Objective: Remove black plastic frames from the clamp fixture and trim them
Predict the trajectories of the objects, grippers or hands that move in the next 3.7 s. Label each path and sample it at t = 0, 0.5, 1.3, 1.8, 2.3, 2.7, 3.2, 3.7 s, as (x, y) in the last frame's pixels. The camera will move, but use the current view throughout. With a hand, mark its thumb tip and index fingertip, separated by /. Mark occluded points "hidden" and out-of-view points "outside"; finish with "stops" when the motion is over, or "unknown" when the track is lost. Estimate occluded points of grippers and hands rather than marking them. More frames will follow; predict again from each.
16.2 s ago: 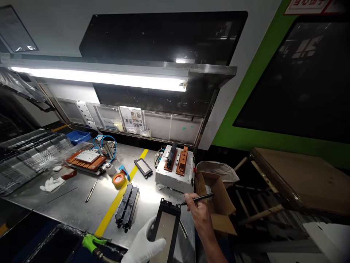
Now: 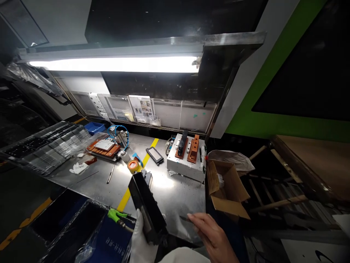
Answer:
black rectangular plastic frame: (147, 208) (147, 212) (148, 218) (149, 212) (158, 224) (160, 223) (162, 225) (165, 220)
slim metal trimming knife: (190, 221) (179, 231) (188, 213) (183, 231) (184, 215) (184, 213) (187, 205) (187, 202)
right hand: (199, 226)/(188, 213) (193, 238)/(176, 227) (199, 223)/(183, 213) (187, 235)/(169, 229) (184, 220)/(169, 216) (188, 216)/(174, 211) (188, 206)/(175, 203) (187, 204)/(173, 202)

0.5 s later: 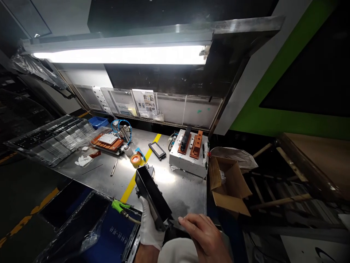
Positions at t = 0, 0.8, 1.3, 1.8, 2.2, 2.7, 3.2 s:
black rectangular plastic frame: (150, 204) (151, 210) (152, 204) (160, 215) (162, 215) (165, 216) (167, 212)
slim metal trimming knife: (181, 223) (190, 206) (186, 222) (186, 207) (187, 206) (190, 198) (189, 195)
right hand: (195, 229)/(179, 218) (201, 216)/(185, 205) (189, 227)/(172, 220) (187, 213)/(171, 208) (191, 209)/(177, 203) (191, 199)/(177, 195) (190, 197)/(176, 195)

